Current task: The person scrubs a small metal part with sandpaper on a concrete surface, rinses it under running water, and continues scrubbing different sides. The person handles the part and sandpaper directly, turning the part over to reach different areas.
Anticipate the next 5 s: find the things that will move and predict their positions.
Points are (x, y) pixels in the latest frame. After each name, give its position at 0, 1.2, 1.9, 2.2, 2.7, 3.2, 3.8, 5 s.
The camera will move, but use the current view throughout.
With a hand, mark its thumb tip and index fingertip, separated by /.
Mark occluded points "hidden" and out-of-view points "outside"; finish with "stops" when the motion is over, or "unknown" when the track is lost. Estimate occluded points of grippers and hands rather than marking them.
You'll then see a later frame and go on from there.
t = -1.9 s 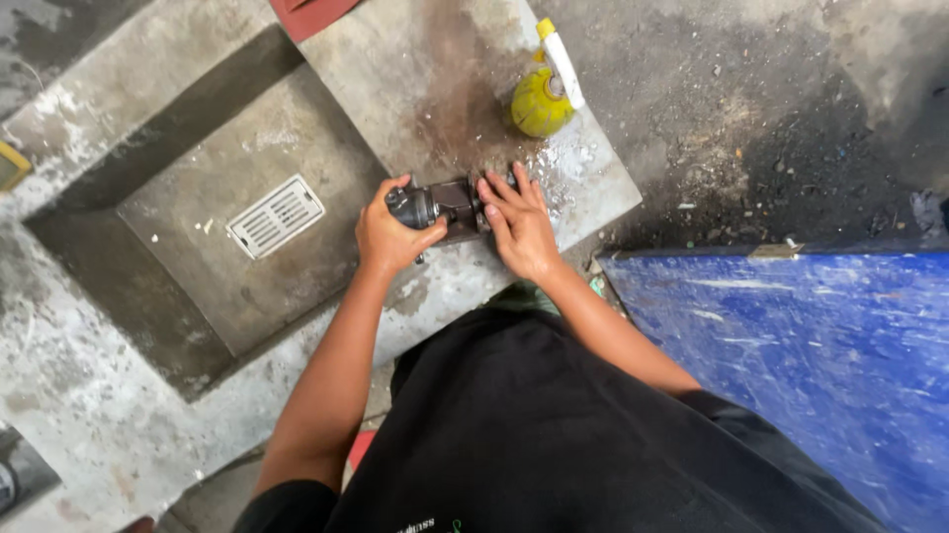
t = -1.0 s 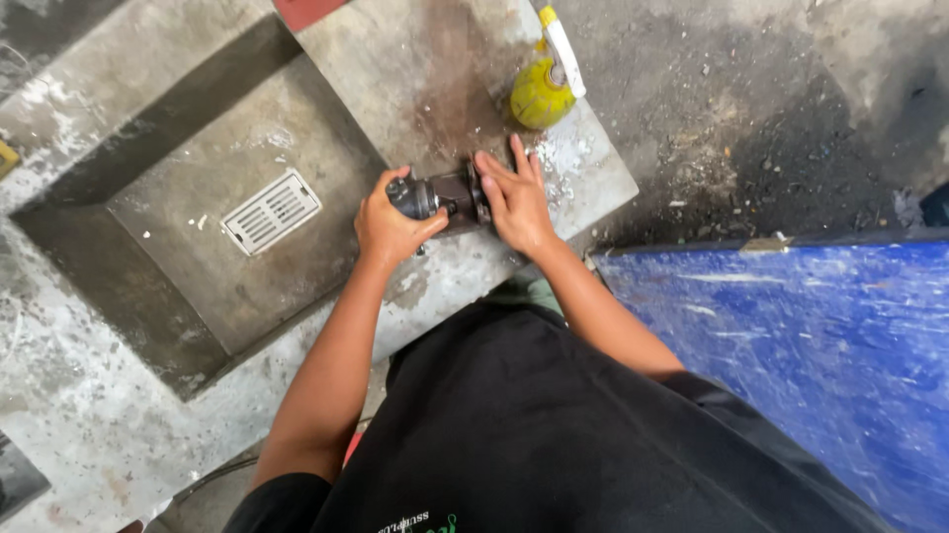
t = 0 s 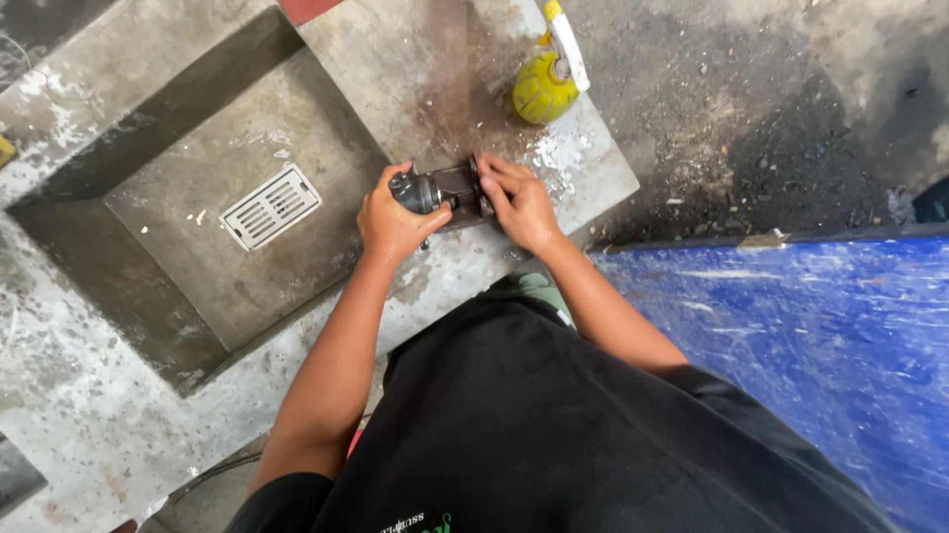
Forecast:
right hand: (486, 179)/(482, 160) (479, 159)/(473, 145) (505, 181)/(499, 169) (483, 177)/(475, 158) stops

